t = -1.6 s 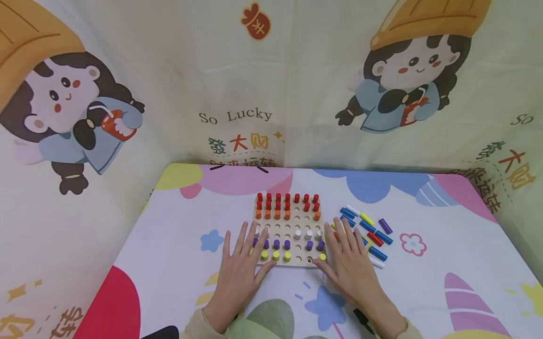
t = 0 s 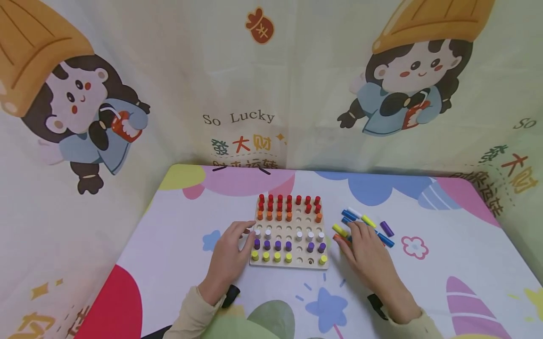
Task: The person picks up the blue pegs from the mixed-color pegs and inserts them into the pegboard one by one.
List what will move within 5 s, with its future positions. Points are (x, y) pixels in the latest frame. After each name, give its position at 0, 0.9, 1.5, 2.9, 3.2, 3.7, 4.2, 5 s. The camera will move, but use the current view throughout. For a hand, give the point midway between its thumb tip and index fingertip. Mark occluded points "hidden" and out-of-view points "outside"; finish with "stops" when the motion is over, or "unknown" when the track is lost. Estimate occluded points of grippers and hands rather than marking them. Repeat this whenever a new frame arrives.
blue cylindrical peg: hidden (352, 236) (352, 236) (353, 237) (352, 237) (351, 232) (346, 225) (329, 218)
right hand: (345, 235) (352, 239) (355, 239) (354, 242) (354, 242) (351, 235) (342, 230) (326, 224)

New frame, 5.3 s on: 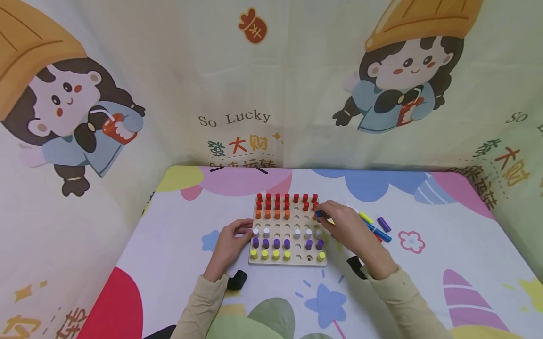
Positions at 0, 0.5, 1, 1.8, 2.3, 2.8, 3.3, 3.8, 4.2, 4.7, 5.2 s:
blue cylindrical peg: (320, 214) (309, 214) (301, 214) (288, 214) (281, 215) (273, 217) (267, 218) (263, 219) (259, 220) stops
right hand: (317, 221) (307, 221) (299, 219) (285, 219) (277, 220) (270, 221) (264, 222) (259, 224) (255, 225) stops

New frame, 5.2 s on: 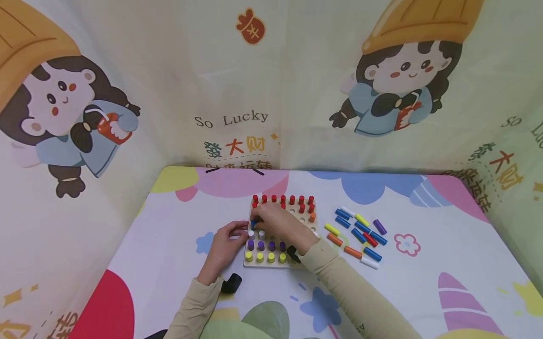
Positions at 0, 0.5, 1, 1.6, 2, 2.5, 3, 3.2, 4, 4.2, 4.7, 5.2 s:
right hand: (250, 229) (250, 227) (255, 229) (270, 228) (283, 222) (297, 219) (306, 221) (311, 222) (327, 222) (330, 223) (337, 223) (339, 224)

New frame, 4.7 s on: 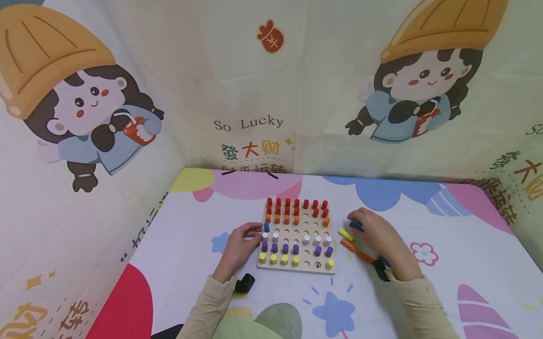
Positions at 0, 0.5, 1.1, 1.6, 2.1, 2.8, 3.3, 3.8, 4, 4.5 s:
blue cylindrical peg: (356, 226) (356, 227) (355, 226) (353, 224) (352, 220) (345, 217) (339, 215) (332, 215) (331, 215) (324, 216)
right hand: (351, 228) (353, 229) (351, 229) (351, 228) (349, 224) (342, 221) (335, 221) (329, 222) (328, 222) (321, 223)

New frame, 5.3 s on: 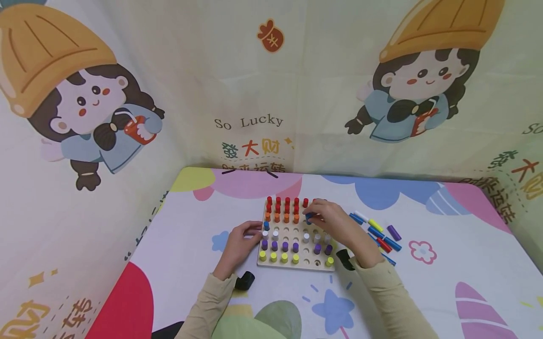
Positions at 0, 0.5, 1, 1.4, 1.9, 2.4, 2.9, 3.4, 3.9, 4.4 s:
blue cylindrical peg: (310, 216) (304, 217) (298, 217) (293, 218) (288, 220) (282, 221) (278, 223) stops
right hand: (306, 221) (302, 221) (294, 222) (290, 223) (284, 225) (278, 227) stops

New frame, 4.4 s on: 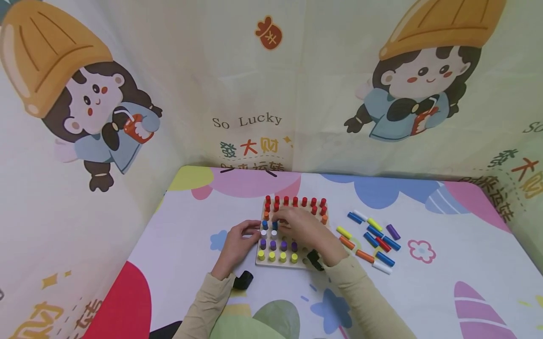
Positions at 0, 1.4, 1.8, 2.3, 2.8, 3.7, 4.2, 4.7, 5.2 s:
right hand: (274, 229) (302, 226) (315, 224) (328, 221) (338, 220) (349, 219) stops

